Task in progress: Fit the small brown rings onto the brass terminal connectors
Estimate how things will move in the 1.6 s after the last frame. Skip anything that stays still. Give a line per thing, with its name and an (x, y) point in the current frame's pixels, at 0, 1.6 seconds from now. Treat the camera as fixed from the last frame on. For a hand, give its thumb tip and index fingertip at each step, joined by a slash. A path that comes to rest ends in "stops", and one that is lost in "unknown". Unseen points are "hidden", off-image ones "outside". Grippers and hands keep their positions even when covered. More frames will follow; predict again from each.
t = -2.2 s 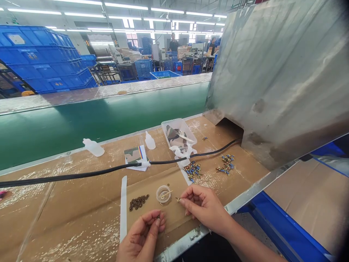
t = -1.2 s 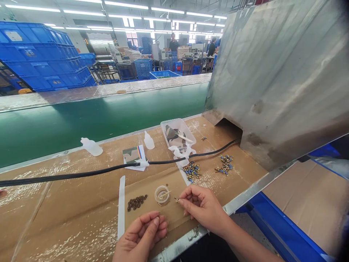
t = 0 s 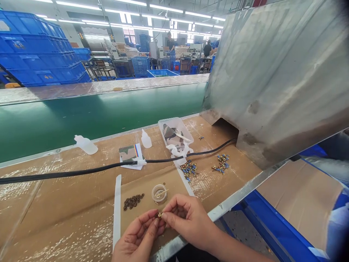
left hand: (160, 220)/(158, 211) (159, 227)/(158, 208)

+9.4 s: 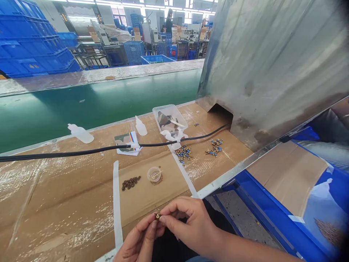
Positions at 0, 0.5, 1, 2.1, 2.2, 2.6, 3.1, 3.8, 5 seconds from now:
brass terminal connector with blue sleeve: (158, 215) (157, 214) (158, 213) (159, 213) (160, 211) (158, 208) (158, 208) hidden (159, 207)
small brown ring: (156, 217) (155, 215) (156, 214) (157, 214) (157, 212) (157, 210) (157, 209) hidden (158, 209)
right hand: (163, 219)/(160, 220) (161, 222)/(159, 219) (161, 219)/(160, 220) (164, 215)/(160, 215) (165, 212)/(161, 212) (160, 208)/(159, 209) (157, 203)/(162, 207) (159, 205)/(160, 210) (165, 218)/(160, 217)

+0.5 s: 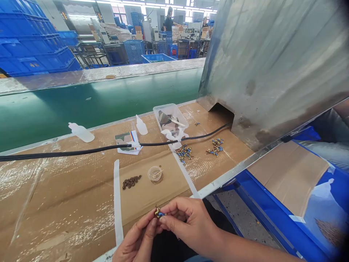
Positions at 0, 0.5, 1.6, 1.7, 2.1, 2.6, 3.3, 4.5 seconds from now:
right hand: (161, 222)/(160, 218) (161, 218)/(160, 219) (164, 214)/(161, 214) (166, 211)/(162, 211) (161, 207)/(160, 209) (158, 203)/(162, 206) (159, 204)/(161, 210) (166, 218)/(161, 216)

